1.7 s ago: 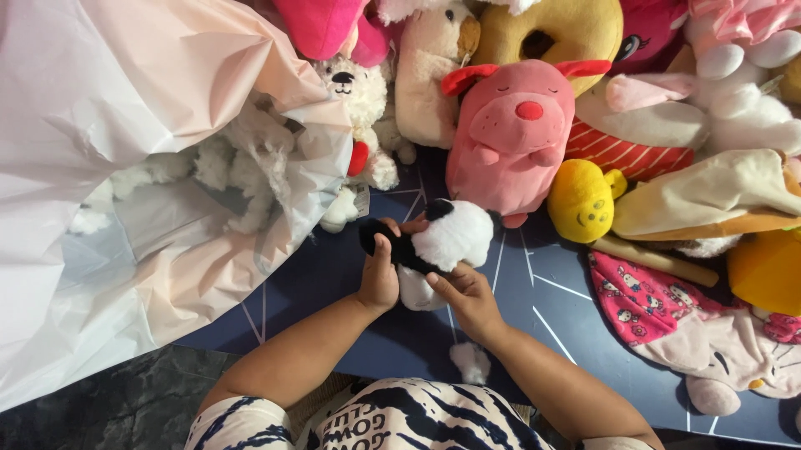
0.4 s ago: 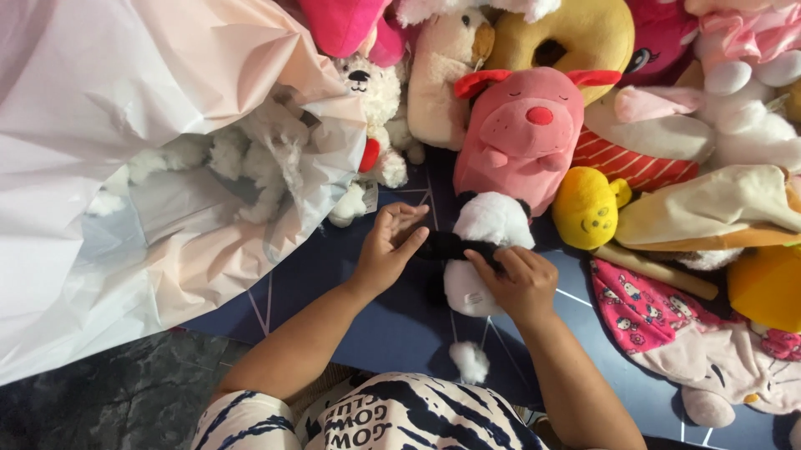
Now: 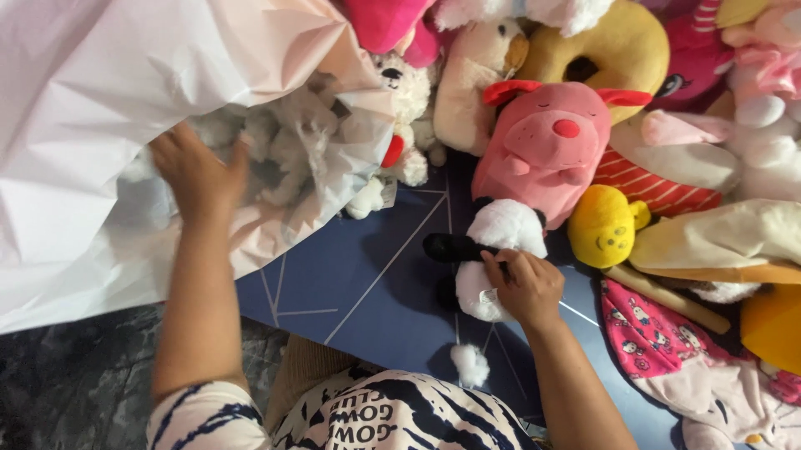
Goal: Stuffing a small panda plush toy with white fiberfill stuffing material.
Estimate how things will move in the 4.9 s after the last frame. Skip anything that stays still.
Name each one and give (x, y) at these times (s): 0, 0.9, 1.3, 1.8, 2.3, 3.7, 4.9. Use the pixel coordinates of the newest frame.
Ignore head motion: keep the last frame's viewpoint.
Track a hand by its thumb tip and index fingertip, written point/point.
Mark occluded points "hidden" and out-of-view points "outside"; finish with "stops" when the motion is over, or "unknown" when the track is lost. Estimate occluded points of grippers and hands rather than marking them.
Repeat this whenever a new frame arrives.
small black and white panda plush: (491, 256) (491, 256) (491, 256) (487, 250) (535, 246) (467, 218) (440, 255)
large clump of white fiberfill: hidden (201, 143) (206, 175) (198, 177) (213, 162) (524, 289) (524, 289)
left hand: (243, 137)/(171, 107) (191, 150)/(163, 144) (240, 185)/(203, 149) (249, 211)/(178, 145) (195, 184)/(186, 156) (433, 264)/(463, 227) (412, 229)/(436, 240)
right hand: (486, 252)/(501, 258) (481, 254)/(491, 251) (481, 257)/(489, 251) (460, 309)/(463, 253) (547, 285)/(562, 263) (447, 277)/(447, 274) (476, 231)/(459, 232)

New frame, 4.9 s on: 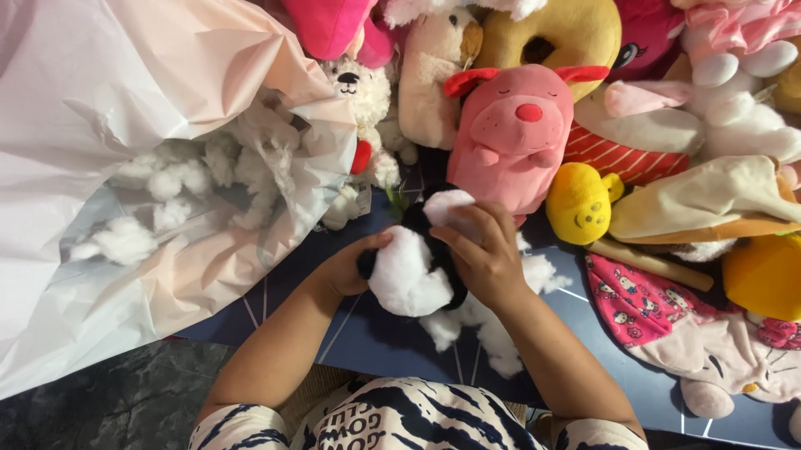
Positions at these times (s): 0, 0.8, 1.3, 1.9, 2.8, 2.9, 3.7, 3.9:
small black and white panda plush: (419, 252) (410, 231) (418, 237) (414, 240) (416, 235) (416, 235) (407, 228) (408, 228)
left hand: (389, 230)/(414, 237) (356, 209)/(360, 208) (378, 221)/(380, 207) (396, 225)/(399, 230) (400, 224)/(392, 219) (390, 216)/(385, 216) (372, 203)/(375, 206) (370, 201)/(373, 207)
right hand: (450, 224)/(433, 228) (428, 244)/(424, 231) (437, 228)/(426, 229) (421, 242)/(420, 265) (414, 259)/(428, 258) (419, 249)/(425, 237) (464, 243)/(465, 223) (472, 278)/(464, 217)

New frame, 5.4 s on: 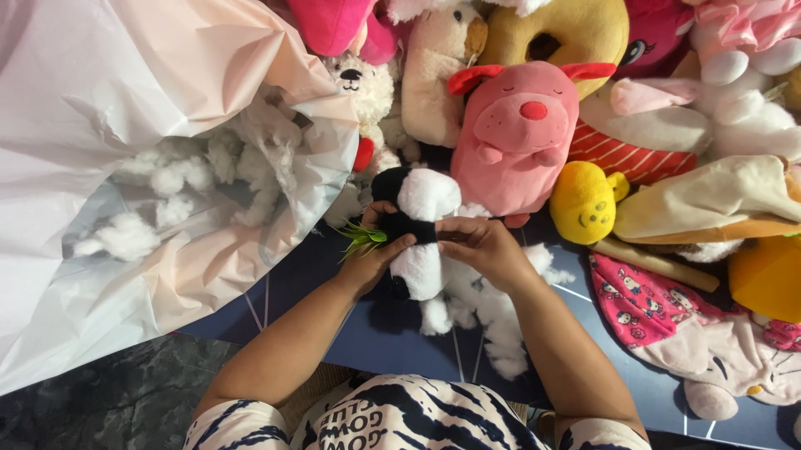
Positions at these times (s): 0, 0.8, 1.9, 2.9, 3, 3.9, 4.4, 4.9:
left hand: (420, 239)/(398, 215) (430, 258)/(413, 227) (425, 256)/(427, 235) (416, 239)/(411, 221) (417, 241)/(412, 222) (415, 246)/(422, 233) (423, 246)/(417, 226) (413, 247)/(425, 231)
right hand: (434, 249)/(428, 228) (430, 243)/(437, 220) (420, 246)/(429, 197) (453, 251)/(448, 227) (449, 243)/(443, 234) (419, 256)/(425, 222) (416, 249)/(421, 235) (421, 270)/(425, 244)

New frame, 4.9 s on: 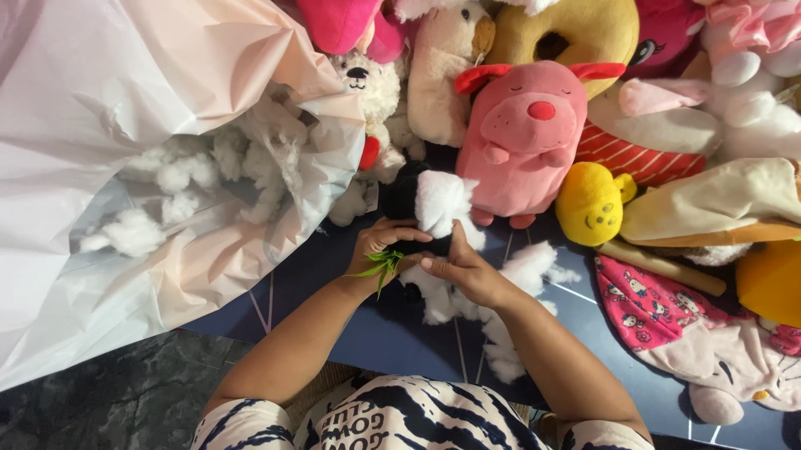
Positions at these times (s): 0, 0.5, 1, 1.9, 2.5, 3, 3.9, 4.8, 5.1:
small black and white panda plush: (432, 235) (416, 229) (418, 228) (438, 242) (434, 246) (417, 230) (419, 227) (436, 238) (440, 241)
left hand: (417, 247)/(429, 231) (411, 240)/(405, 223) (419, 248)/(411, 222) (443, 268)/(442, 229) (440, 268)/(438, 252) (402, 221)/(402, 217) (424, 243)/(411, 225) (448, 268)/(442, 242) (438, 255)/(410, 214)
right hand: (425, 269)/(429, 244) (440, 255)/(444, 211) (442, 240)/(428, 230) (432, 248)/(467, 199) (433, 248)/(464, 203) (435, 246)/(455, 203) (433, 237)/(430, 220) (429, 251)/(477, 207) (427, 251)/(415, 232)

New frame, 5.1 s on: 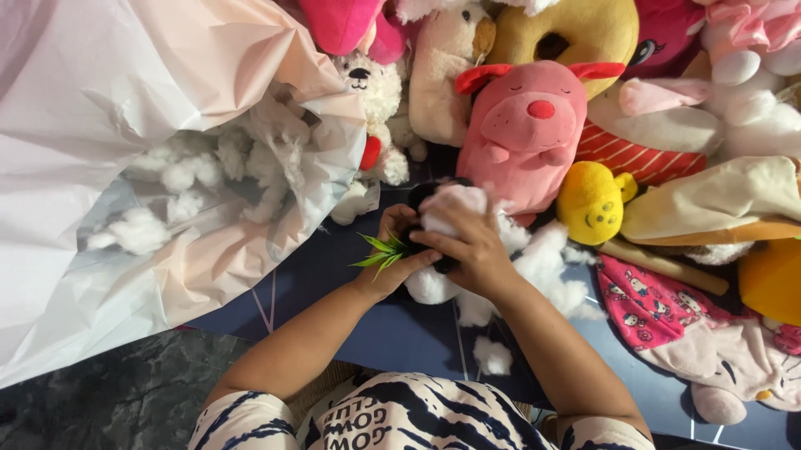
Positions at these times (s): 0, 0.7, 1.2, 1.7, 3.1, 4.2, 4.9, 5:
left hand: (439, 255)/(411, 215) (426, 239)/(423, 227) (441, 250)/(421, 229) (437, 239)/(433, 244) (421, 219)/(431, 216) (439, 247)/(436, 226) (420, 228)/(425, 213) (427, 232)/(428, 217)
right hand: (427, 252)/(415, 233) (454, 217)/(431, 203) (448, 230)/(442, 233) (451, 231)/(437, 222) (451, 230)/(443, 245) (438, 241)/(451, 260) (459, 226)/(425, 236) (452, 233)/(430, 238)

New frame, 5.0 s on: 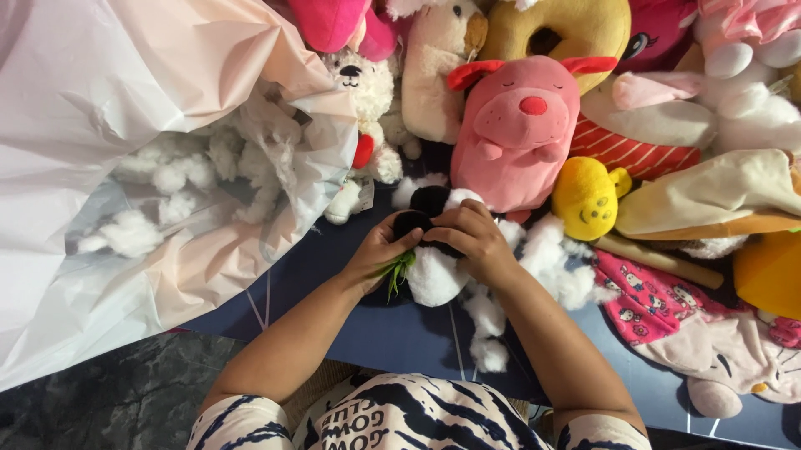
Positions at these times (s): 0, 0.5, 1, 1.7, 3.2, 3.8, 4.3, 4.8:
small black and white panda plush: (436, 244) (440, 251) (436, 246) (428, 243) (432, 245) (420, 239) stops
small tuft of white fiberfill: hidden hidden hidden hidden hidden (478, 230) (491, 215) (471, 233)
left hand: (423, 230)/(423, 214) (438, 252)/(435, 226) (422, 235)/(427, 216) (413, 222)/(419, 214) (412, 224)/(422, 220) (404, 224)/(395, 207) (412, 234)/(424, 241) (417, 249)/(400, 239)
right hand: (447, 231)/(425, 236) (429, 238)/(444, 248) (453, 226)/(434, 236) (450, 262)/(428, 238) (440, 232)/(430, 220) (472, 251)/(474, 207) (512, 227)/(503, 204) (451, 261)/(456, 221)

